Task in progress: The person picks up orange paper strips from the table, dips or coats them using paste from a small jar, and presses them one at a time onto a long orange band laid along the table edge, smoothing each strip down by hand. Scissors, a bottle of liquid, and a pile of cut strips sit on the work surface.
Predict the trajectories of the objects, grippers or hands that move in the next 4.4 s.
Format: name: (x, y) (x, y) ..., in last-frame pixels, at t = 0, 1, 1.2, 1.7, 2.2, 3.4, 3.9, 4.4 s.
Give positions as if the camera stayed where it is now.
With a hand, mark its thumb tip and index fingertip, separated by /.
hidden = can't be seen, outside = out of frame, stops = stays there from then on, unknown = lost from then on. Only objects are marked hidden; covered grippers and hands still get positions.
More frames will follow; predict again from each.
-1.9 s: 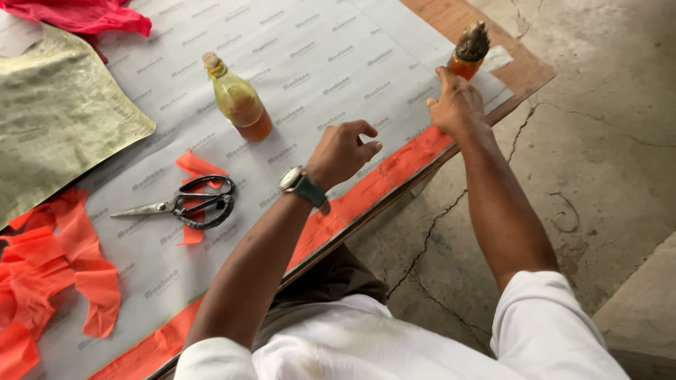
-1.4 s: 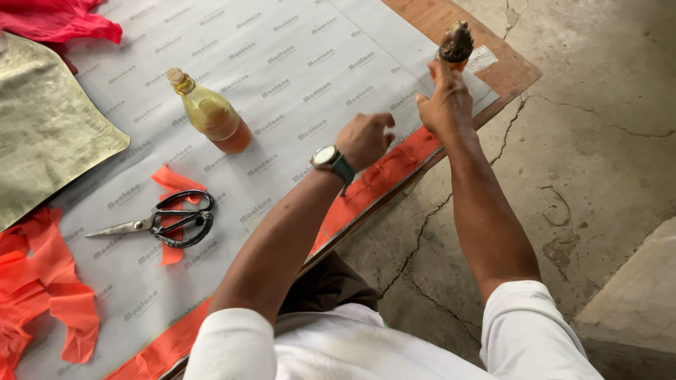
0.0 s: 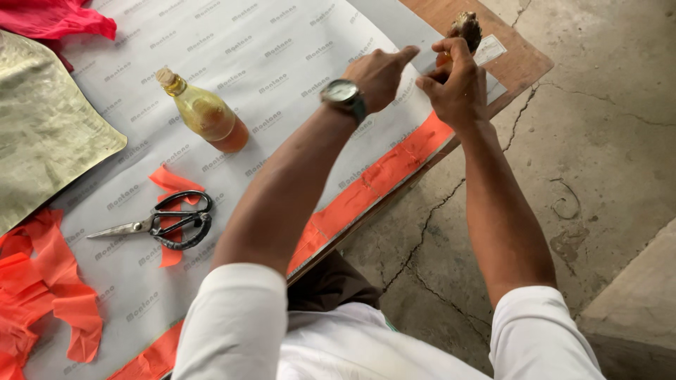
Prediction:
grey printed sheet with orange band: (259, 153) (262, 161) (262, 160) (263, 159) (253, 157) (248, 184) (243, 190) (221, 219)
left hand: (395, 73)/(406, 60) (381, 139)/(389, 139) (386, 141)/(384, 146) (406, 84)/(416, 71) (403, 60)/(404, 69) (139, 334)/(96, 309) (301, 302)/(291, 257) (265, 121)/(188, 75)
right hand: (418, 79)/(439, 49) (425, 93)/(437, 60) (426, 86)/(441, 58) (435, 84)/(452, 51) (433, 89)/(450, 58) (418, 142)/(443, 89) (453, 99)/(516, 40) (447, 41)/outside

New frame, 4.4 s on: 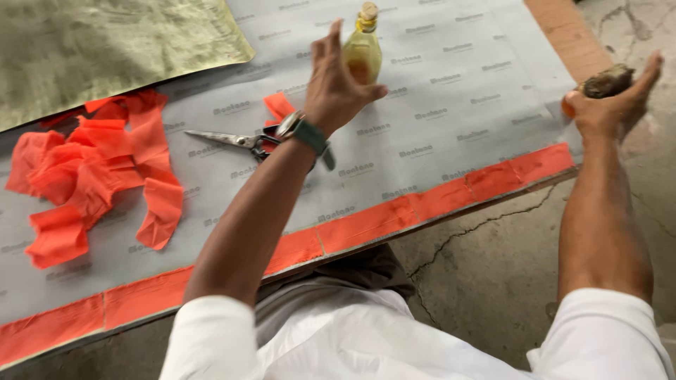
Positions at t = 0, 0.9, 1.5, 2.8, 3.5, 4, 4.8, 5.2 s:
small paste jar with dark crusted top: (598, 89) (353, 89) (338, 91) (334, 79) stops
yellowish bottle of amber liquid: (362, 51) (306, 57) (291, 61) (294, 71) stops
grey printed sheet with orange band: (349, 158) (349, 158) (349, 158) (276, 194) (271, 188) (301, 178) (303, 155) (313, 158)
pile of orange paper strips: (93, 174) (93, 174) (93, 174) (93, 174) (93, 174) (93, 174) (90, 155) (100, 154)
left hand: (385, 94)/(338, 21) (340, 86)/(302, 41) (321, 101)/(266, 43) (218, 291)/(190, 255) (184, 254)/(172, 246) (155, 283)/(149, 267) (175, 166)/(78, 100) (145, 126)/(137, 123)
right hand: (567, 89)/(674, 29) (336, 106)/(385, 43) (326, 113)/(362, 47) (392, 232)/(374, 157) (406, 173)/(396, 135) (447, 183)/(429, 157) (483, 172)/(475, 139) (485, 172)/(478, 141)

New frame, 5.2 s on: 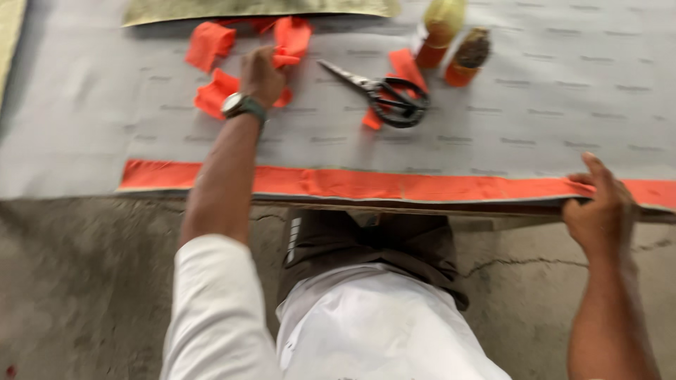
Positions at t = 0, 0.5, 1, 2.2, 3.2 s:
pile of orange paper strips: (251, 63) (249, 58) (200, 76) (221, 72) (221, 72)
left hand: (291, 52)/(284, 48) (254, 57)/(243, 39) (210, 90)/(168, 37) (208, 107)/(202, 97) (228, 96)/(218, 86)
right hand: (580, 198)/(586, 163) (571, 204)/(584, 162) (586, 197)/(599, 161) (570, 209)/(570, 167) (630, 189)/(665, 162)

